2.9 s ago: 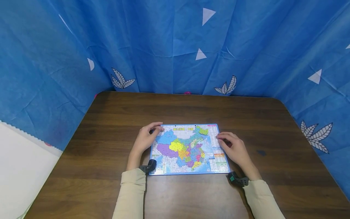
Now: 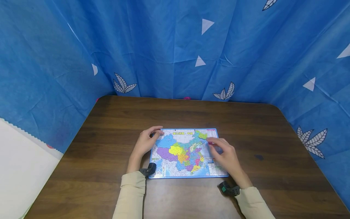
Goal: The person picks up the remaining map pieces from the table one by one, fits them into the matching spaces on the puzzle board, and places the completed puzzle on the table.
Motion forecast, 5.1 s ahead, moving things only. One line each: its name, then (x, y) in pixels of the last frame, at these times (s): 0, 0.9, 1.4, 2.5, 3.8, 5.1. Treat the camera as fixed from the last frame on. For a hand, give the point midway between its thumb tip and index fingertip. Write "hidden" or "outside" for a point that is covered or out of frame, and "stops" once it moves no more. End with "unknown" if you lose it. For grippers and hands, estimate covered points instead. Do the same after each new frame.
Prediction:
small pink-red map puzzle piece: (211, 143) hidden hidden hidden hidden (198, 143)
right hand: (208, 145) (205, 149) (204, 150) (201, 154) (202, 152) (196, 146)

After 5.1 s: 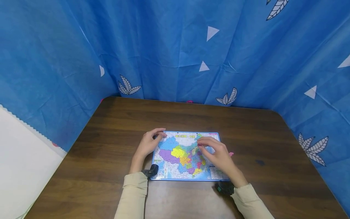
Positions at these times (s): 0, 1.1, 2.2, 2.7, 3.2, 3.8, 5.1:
small pink-red map puzzle piece: (200, 146) (190, 144) (188, 146) (185, 151) (183, 154) stops
right hand: (198, 148) (187, 146) (185, 148) (184, 152) (182, 155) stops

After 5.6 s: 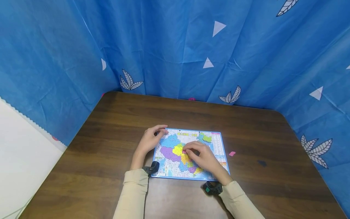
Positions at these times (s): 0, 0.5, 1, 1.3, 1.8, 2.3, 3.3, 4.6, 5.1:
right hand: (184, 152) (184, 152) (184, 152) (188, 150) (196, 149) (203, 149) (212, 146) (205, 152) (205, 153)

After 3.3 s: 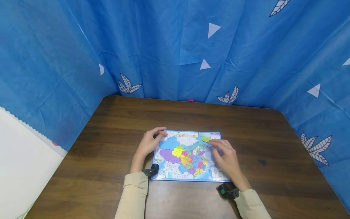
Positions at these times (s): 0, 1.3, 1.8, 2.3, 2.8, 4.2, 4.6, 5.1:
right hand: (211, 147) (204, 153) stops

